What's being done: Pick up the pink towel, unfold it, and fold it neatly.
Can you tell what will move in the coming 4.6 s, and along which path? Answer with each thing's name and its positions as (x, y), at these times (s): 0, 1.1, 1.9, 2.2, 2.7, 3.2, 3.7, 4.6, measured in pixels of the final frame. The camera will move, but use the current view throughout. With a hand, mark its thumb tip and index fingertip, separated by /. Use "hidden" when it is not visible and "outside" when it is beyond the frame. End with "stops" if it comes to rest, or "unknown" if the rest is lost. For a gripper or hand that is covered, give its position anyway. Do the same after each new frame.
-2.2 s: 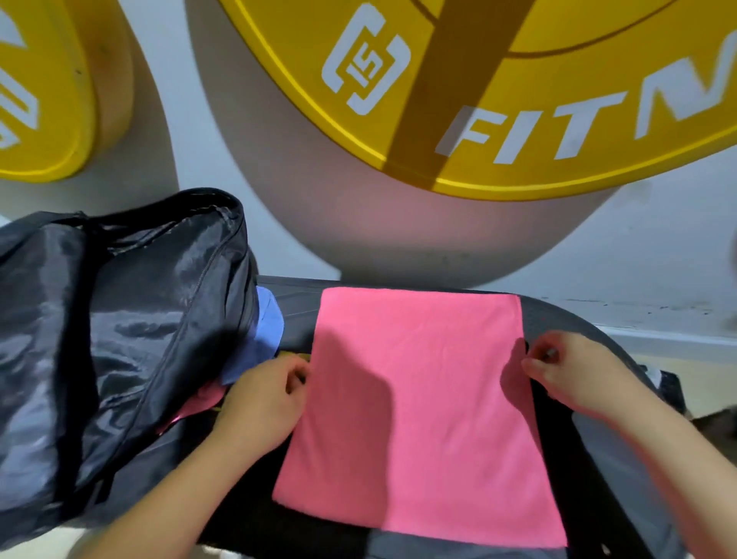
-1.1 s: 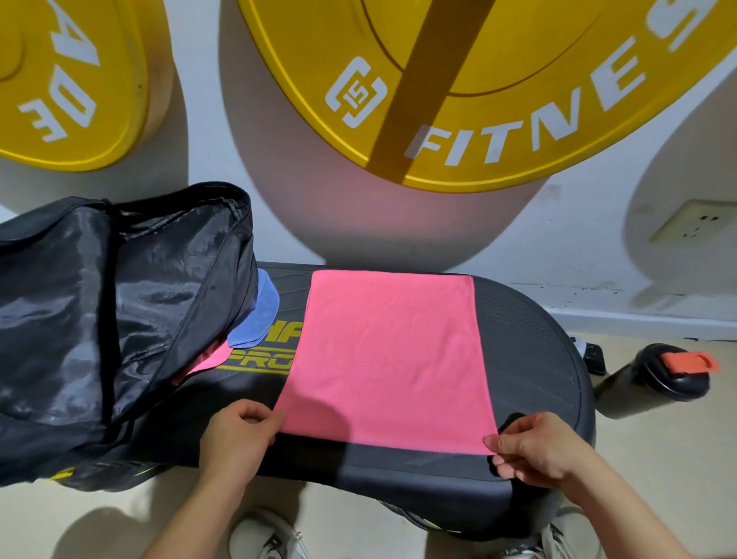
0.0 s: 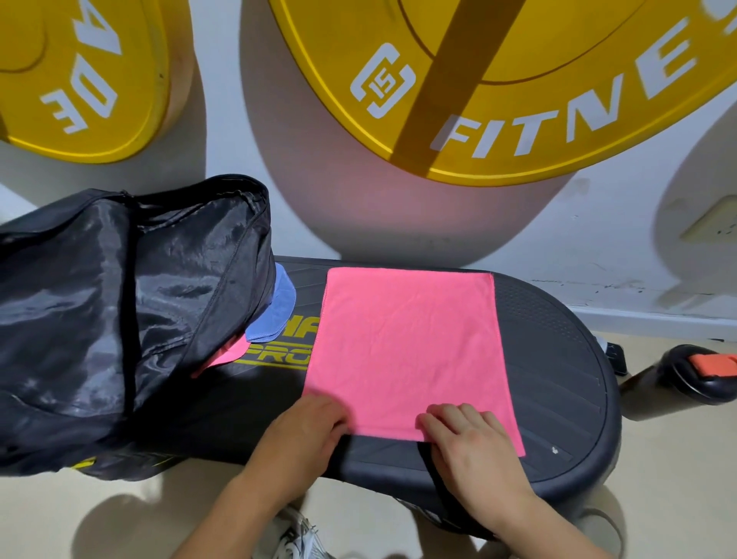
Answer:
pink towel: (410, 354) (412, 370) (401, 355) (400, 355) (406, 357) (404, 357) (406, 356) (473, 375)
left hand: (347, 425)/(349, 424) (335, 358)/(336, 356) (315, 317)/(314, 316) (323, 316)/(320, 318) (383, 378)/(371, 346) (378, 396)/(375, 340) (306, 443)/(343, 386) (373, 420)/(383, 388)
right hand: (433, 453)/(421, 430) (503, 376)/(502, 377) (482, 304)/(487, 317) (475, 307)/(482, 317) (490, 303)/(498, 293) (439, 351)/(439, 326) (477, 413)/(460, 378) (521, 250)/(514, 249)

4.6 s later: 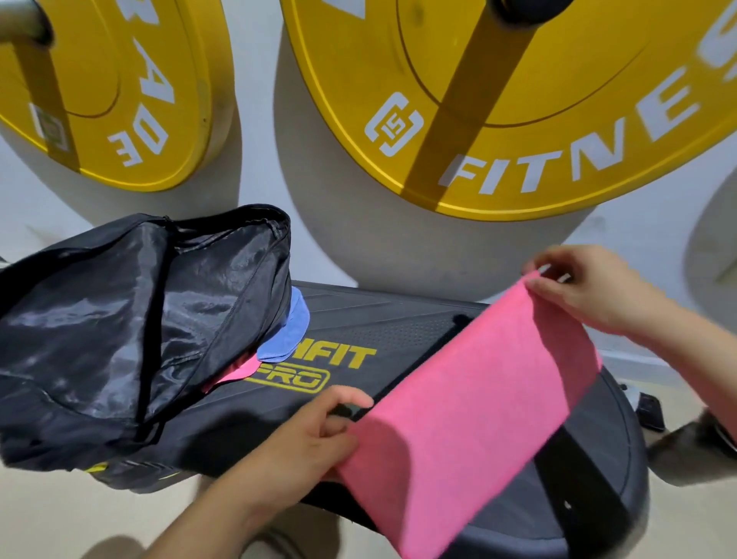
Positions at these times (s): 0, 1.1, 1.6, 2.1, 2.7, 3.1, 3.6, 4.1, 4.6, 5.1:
pink towel: (472, 409) (426, 409) (426, 414) (425, 478) (414, 434) (410, 427) (410, 424) (419, 426) (409, 424) (410, 427)
left hand: (365, 447)/(379, 414) (357, 505)/(382, 480) outside/(392, 491) (415, 552)/outside (382, 400)/(372, 409) (380, 387)/(368, 404) (382, 383)/(366, 355) (424, 446)/(407, 403) (404, 451)/(386, 394) (405, 507)/(400, 481)
right hand: (527, 284)/(520, 283) (348, 497)/(376, 439) (404, 547)/(384, 510) (435, 555)/outside (445, 391)/(446, 393) (447, 381)/(454, 399) (443, 373)/(449, 388) (444, 394)/(441, 354) (410, 427)/(415, 397) (412, 431)/(410, 386)

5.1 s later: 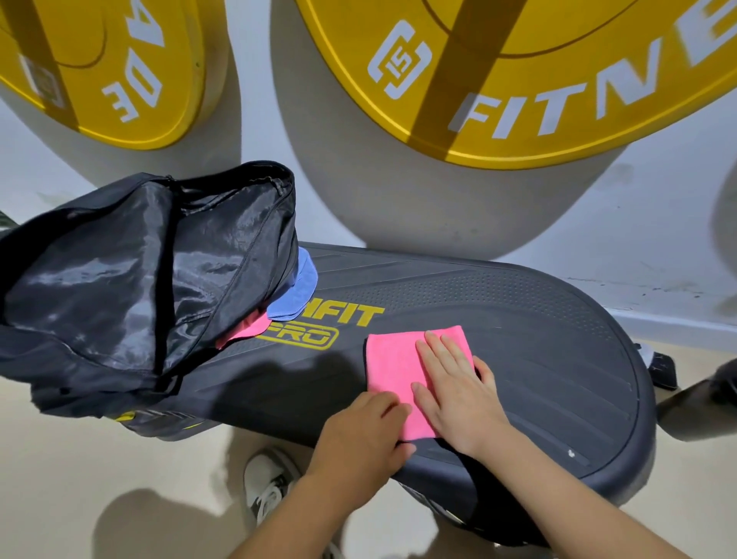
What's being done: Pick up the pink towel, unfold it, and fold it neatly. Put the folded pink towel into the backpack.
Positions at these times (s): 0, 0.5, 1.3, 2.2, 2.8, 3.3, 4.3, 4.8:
pink towel: (417, 380) (418, 379) (422, 409) (422, 400) (421, 392) (415, 378) outside (187, 251)
left hand: (411, 452)/(406, 430) (403, 413)/(388, 423) (388, 415)/(378, 418) (399, 450)/(412, 417) (404, 410)/(409, 411) (406, 378)/(412, 366) outside (137, 255)/(121, 244)
right hand: (418, 383)/(417, 342) (464, 456)/(442, 431) (457, 407)/(456, 406) (458, 390)/(460, 357) (455, 425)/(433, 382) (433, 369)/(413, 369) unknown

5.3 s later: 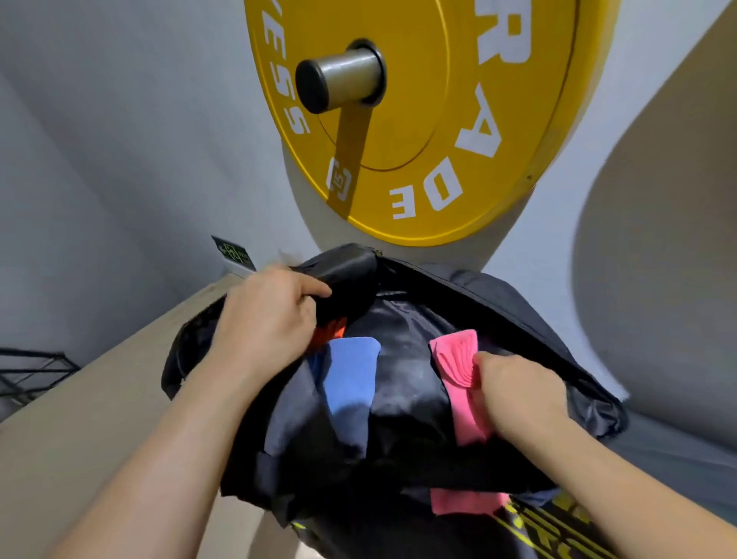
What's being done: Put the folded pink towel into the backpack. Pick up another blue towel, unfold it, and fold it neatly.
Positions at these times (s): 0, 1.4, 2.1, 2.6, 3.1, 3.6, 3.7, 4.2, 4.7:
black backpack: (374, 386) (388, 392) (335, 376) (329, 368) (334, 357) (338, 358) (335, 356) (331, 349) (309, 361)
blue towel: (552, 462) (552, 462) (552, 462) (561, 418) outside outside outside outside outside
left hand: (298, 293)/(332, 282) (401, 373)/(407, 336) (412, 415)/(427, 387) (431, 420)/(446, 370) (454, 414)/(450, 409) (562, 472)/(539, 458) (535, 452)/(509, 447) (497, 416)/(492, 402) outside
right hand: (491, 372)/(479, 364) (465, 331)/(451, 304) (517, 284)/(506, 271) (576, 380)/(560, 385) outside outside/(628, 494) outside/(627, 519) outside outside

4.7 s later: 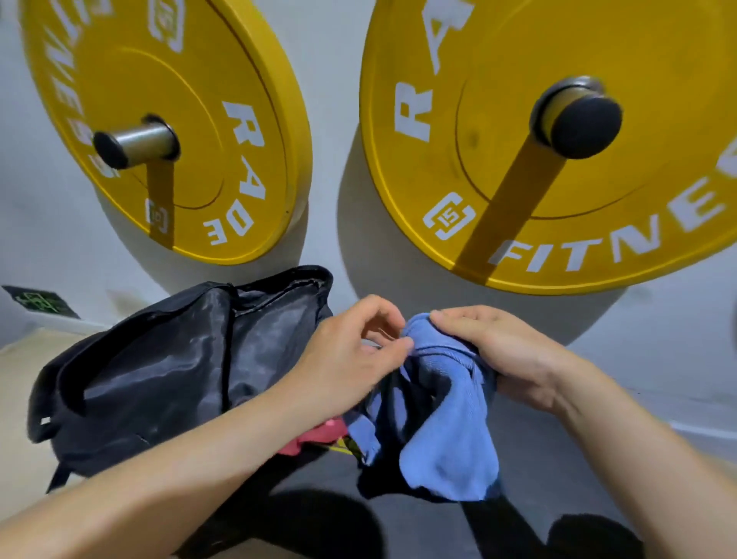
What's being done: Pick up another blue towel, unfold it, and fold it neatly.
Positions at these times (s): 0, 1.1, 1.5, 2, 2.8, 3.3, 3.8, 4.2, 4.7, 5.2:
blue towel: (435, 409) hidden hidden (525, 509) (486, 458) (479, 456) (442, 455) (424, 440) (405, 436) (410, 439)
pink towel: (317, 435) (317, 435) (317, 435) (317, 435) (317, 435) (317, 435) (317, 435) (296, 418) (272, 429) (278, 435)

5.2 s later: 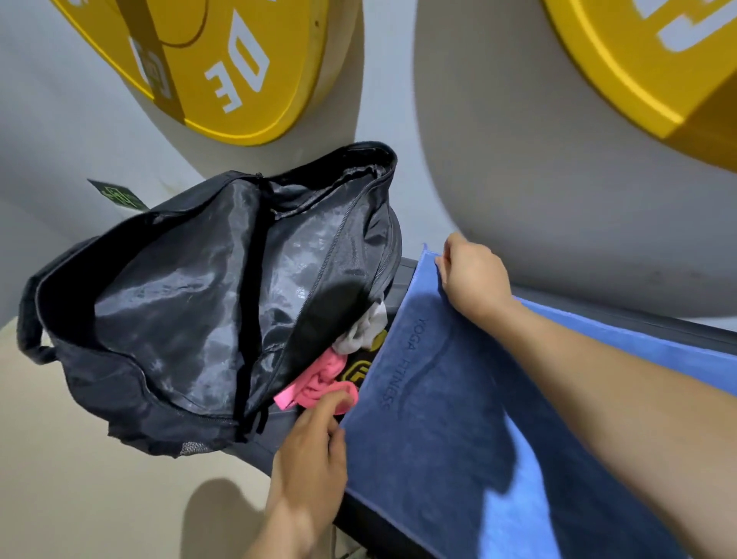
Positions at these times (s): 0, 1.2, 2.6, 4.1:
blue towel: (507, 426) (603, 482) (620, 484) outside
left hand: (339, 429)/(363, 391) outside outside outside
right hand: (445, 251)/(455, 258) outside outside outside

